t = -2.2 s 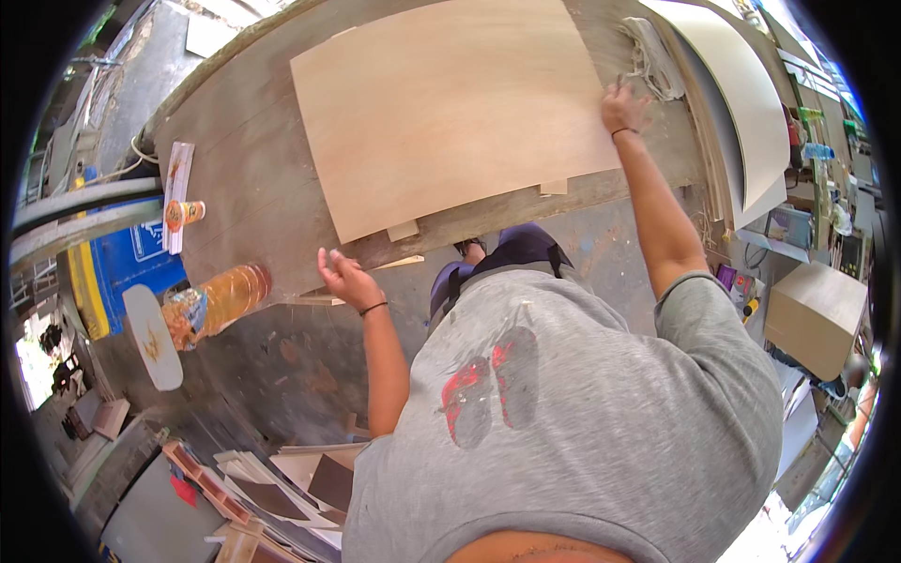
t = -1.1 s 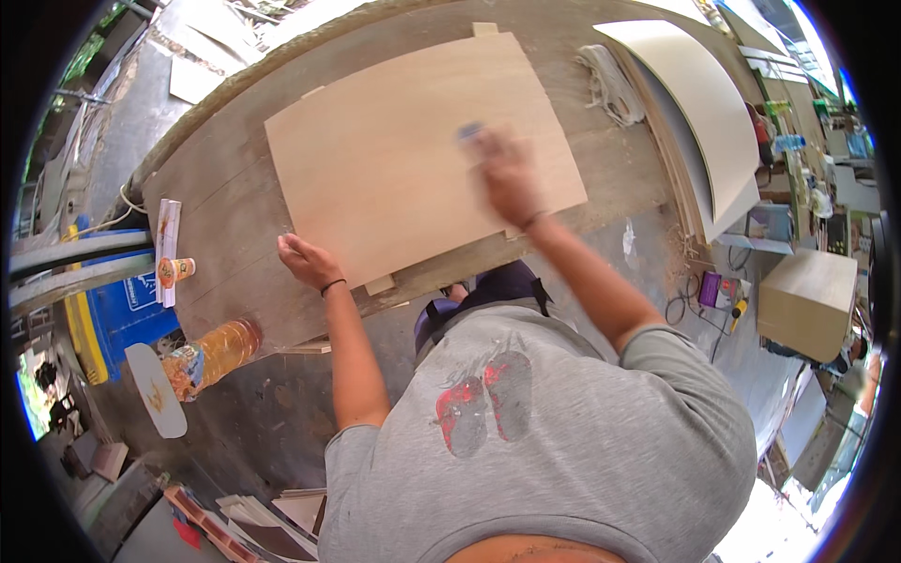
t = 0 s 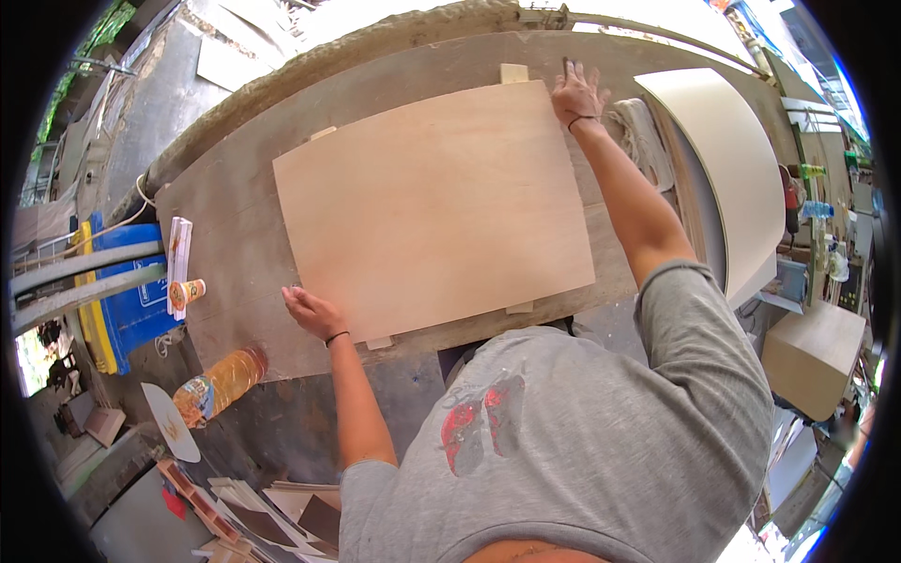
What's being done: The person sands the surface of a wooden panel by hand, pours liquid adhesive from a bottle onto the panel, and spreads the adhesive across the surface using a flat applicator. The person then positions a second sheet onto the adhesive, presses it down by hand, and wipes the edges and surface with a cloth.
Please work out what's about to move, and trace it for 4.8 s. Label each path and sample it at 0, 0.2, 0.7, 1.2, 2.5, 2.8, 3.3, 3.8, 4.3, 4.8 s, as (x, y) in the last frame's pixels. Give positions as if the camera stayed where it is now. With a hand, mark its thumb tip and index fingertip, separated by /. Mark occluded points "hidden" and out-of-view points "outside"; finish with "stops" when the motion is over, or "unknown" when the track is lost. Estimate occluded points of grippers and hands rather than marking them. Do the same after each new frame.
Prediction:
blue sanding pad: (570, 70) (387, 213) (460, 225) (521, 130) (409, 312) (601, 219) (568, 190) (562, 167) (542, 82) (536, 100)
left hand: (294, 284)/(284, 283) (291, 288)/(282, 288) (293, 280)/(280, 283) (433, 356)/(420, 331) (442, 385)/(447, 371) (395, 241)/(371, 224) (438, 194)/(398, 166) (445, 203)/(405, 172) unknown
right hand: (550, 83)/(553, 63) (434, 200)/(420, 175) (485, 233)/(472, 205) (531, 153)/(526, 124) (457, 322)/(427, 316) (590, 248)/(596, 221) (562, 207)/(573, 179) (557, 180)/(565, 150) (539, 114)/(542, 85) (535, 129)/(535, 103)

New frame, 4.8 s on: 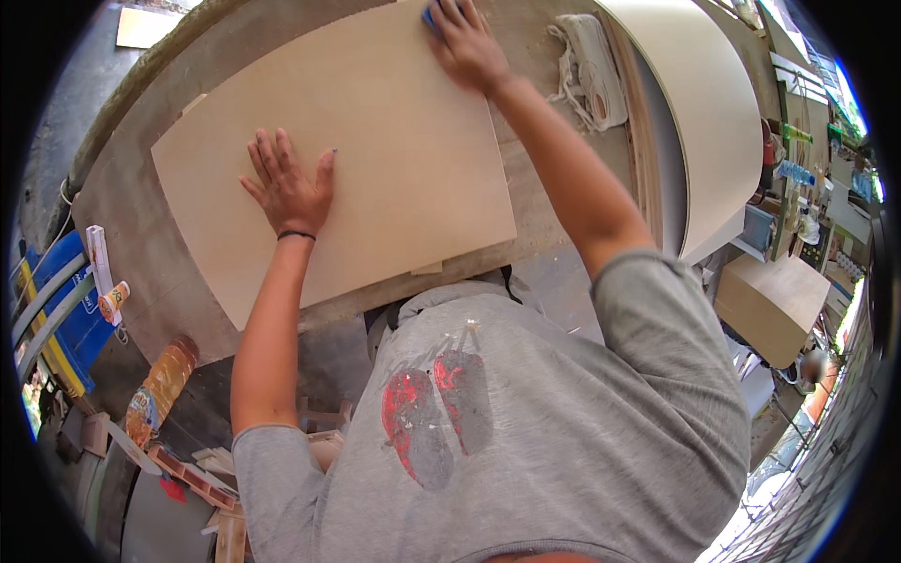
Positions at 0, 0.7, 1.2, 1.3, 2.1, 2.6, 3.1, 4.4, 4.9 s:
blue sanding pad: (432, 18) (473, 157) (441, 6) (384, 3) (341, 22) (298, 41) (290, 46) (202, 203) (459, 11)
left hand: (329, 156)/(277, 132) (333, 183)/(304, 150) (236, 210)/(202, 206) (237, 211)/(203, 207) (242, 213)/(204, 208) (245, 214)/(207, 209) (239, 212)/(205, 209) (283, 323)/(251, 323) (285, 329)/(250, 323)
right hand: (432, 53)/(432, 21) (471, 175)/(487, 139) (422, 34)/(432, 6) (365, 30)/(365, 8) (336, 42)/(325, 26) (296, 65)/(289, 47) (297, 60)/(288, 43) (213, 209)/(197, 198) (411, 44)/(413, 18)

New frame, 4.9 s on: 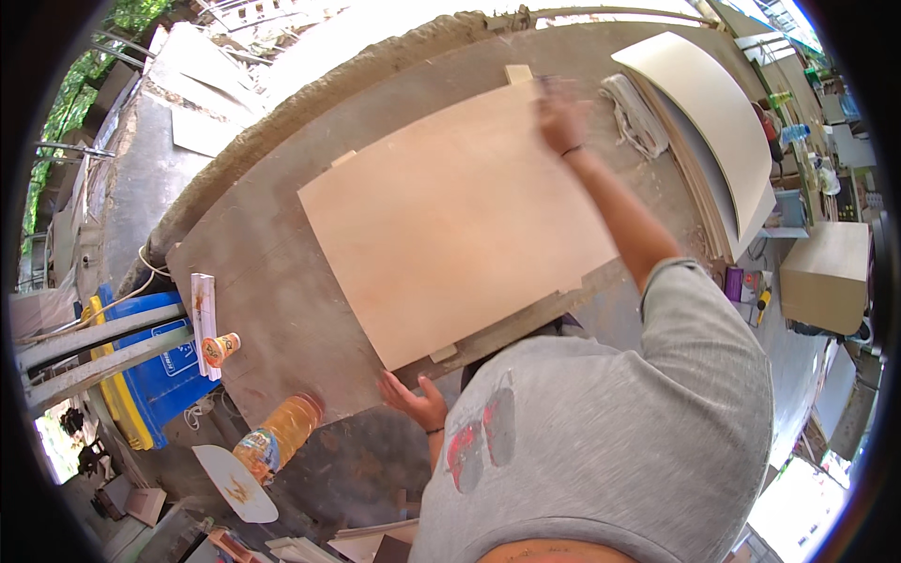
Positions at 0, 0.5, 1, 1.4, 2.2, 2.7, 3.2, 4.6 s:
blue sanding pad: (548, 87) (567, 141) (343, 192) (506, 124) (639, 164) (625, 204) (635, 208) (635, 208)
plastic bottle of orange adhesive: (277, 438) (277, 438) (277, 438) (277, 438) (277, 438) (277, 435) (298, 470) (332, 369)
flat white spreader: (234, 484) (234, 484) (234, 484) (234, 484) (234, 484) (234, 484) (196, 449) (686, 310)
left hand: (421, 376)/(384, 370) (417, 411)/(392, 407) (447, 407)/(439, 404) (463, 424)/(460, 422) (421, 404)/(420, 402) (273, 409)/(251, 438) (290, 427)/(246, 441) (395, 342)/(331, 285)
right hand: (519, 116)/(514, 96) (554, 163)/(559, 146) (362, 200)/(348, 182) (465, 192)/(456, 164) (626, 173)/(635, 152) (642, 188)/(641, 175) (656, 171)/(651, 148) (678, 287)/(677, 273)

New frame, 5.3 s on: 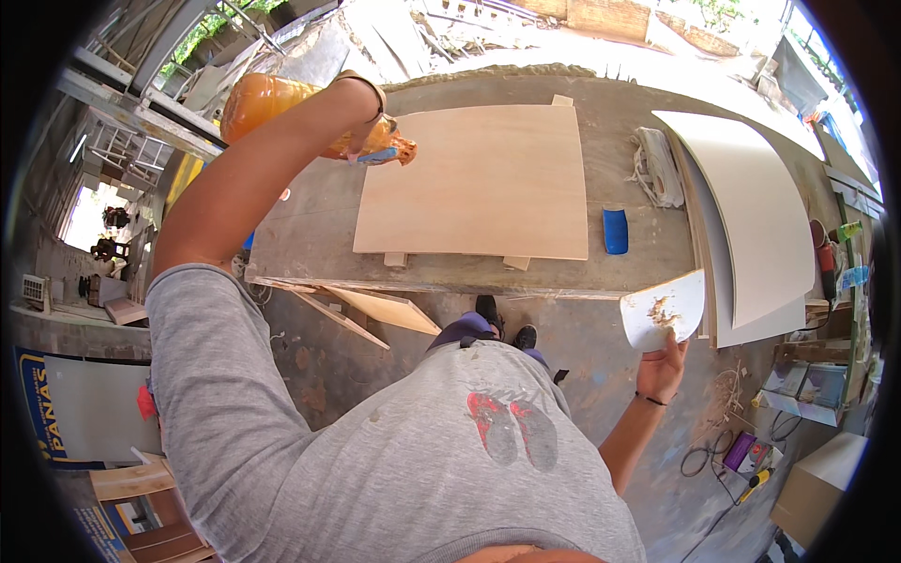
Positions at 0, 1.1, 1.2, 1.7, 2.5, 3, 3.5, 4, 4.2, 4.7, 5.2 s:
plastic bottle of orange adhesive: (317, 124) (322, 114) (318, 127) (332, 127) (282, 177) (265, 228) stops
flat white spreader: (662, 312) (664, 312) (656, 294) (475, 104) (433, 140) (389, 171) (368, 148) (365, 100) (377, 105) (420, 151) (420, 115)
left hand: (346, 159)/(345, 125) (348, 139)/(350, 103) (345, 144)/(349, 104) (338, 156)/(331, 112) (299, 191)/(275, 179) (294, 224)/(255, 240) (332, 239)/(283, 254) (404, 233)/(370, 224) stops
right hand: (673, 336)/(681, 317) (666, 322)/(669, 311) (662, 305)/(664, 292) (518, 118)/(538, 98) (481, 144)/(468, 135) (420, 169)/(407, 167) (405, 143)/(388, 142) (380, 99)/(371, 90) (398, 107)/(395, 90) (452, 157)/(444, 147) (455, 119)/(449, 106)

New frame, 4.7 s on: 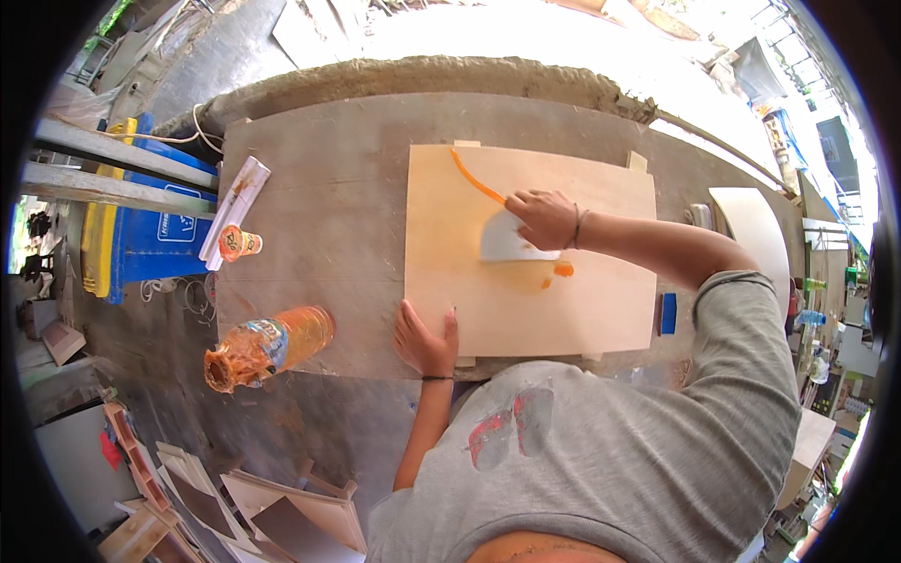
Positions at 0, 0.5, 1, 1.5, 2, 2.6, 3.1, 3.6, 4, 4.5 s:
flat white spreader: (515, 236) (519, 182) (517, 111) (570, 111) (597, 117) (642, 138) (669, 161) (678, 196) (641, 227) (664, 220)
left hand: (451, 311)/(402, 299) (450, 312)/(402, 301) (445, 309)/(398, 299) (439, 311)/(394, 298) (427, 313)/(386, 301) (424, 307)/(384, 297) stops
right hand: (526, 223)/(514, 206) (538, 175)/(528, 150) (529, 103)/(530, 83) (577, 107)/(580, 88) (606, 120)/(600, 91) (648, 141)/(657, 121) (670, 161)/(682, 150) (680, 197)/(690, 188) (646, 224)/(664, 203) (676, 247)/(678, 224)

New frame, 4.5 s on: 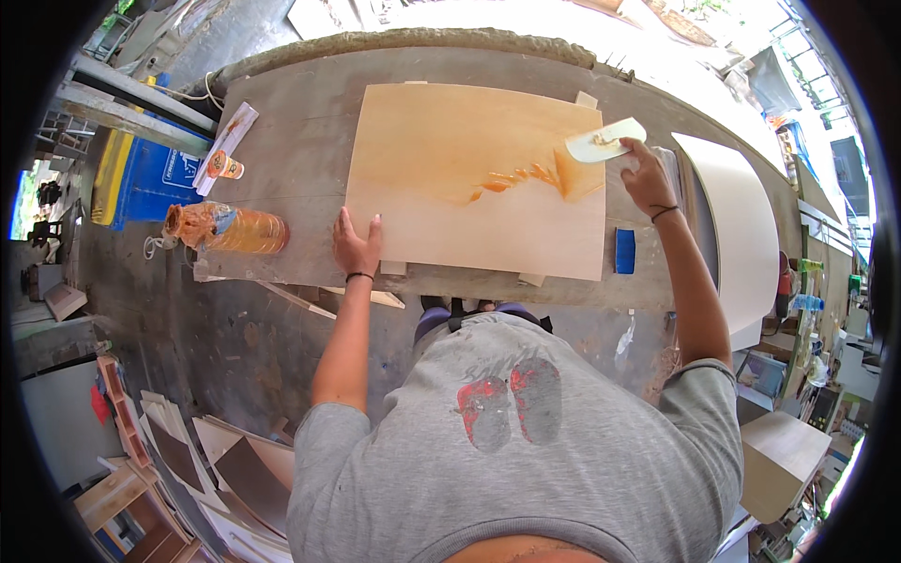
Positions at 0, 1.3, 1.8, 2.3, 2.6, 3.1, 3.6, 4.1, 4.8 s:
flat white spreader: (604, 141) (372, 160) (437, 160) (388, 198) (446, 231) (412, 256) (458, 243) (510, 226) (546, 298)
left hand: (377, 219)/(341, 208) (247, 227)/(190, 240) (231, 224)/(185, 229) (243, 246)/(201, 253) (287, 317)/(262, 329) (400, 392)/(399, 385) (398, 366)/(401, 369) (430, 373)/(433, 379) (460, 373)/(465, 380)
right hand: (621, 167)/(620, 144) (375, 183)/(375, 167) (446, 173)/(429, 152) (433, 222)/(406, 202) (479, 244)/(456, 225) (443, 274)/(418, 259) (490, 261)/(464, 247) (539, 244)/(511, 231) (580, 292)/(547, 292)

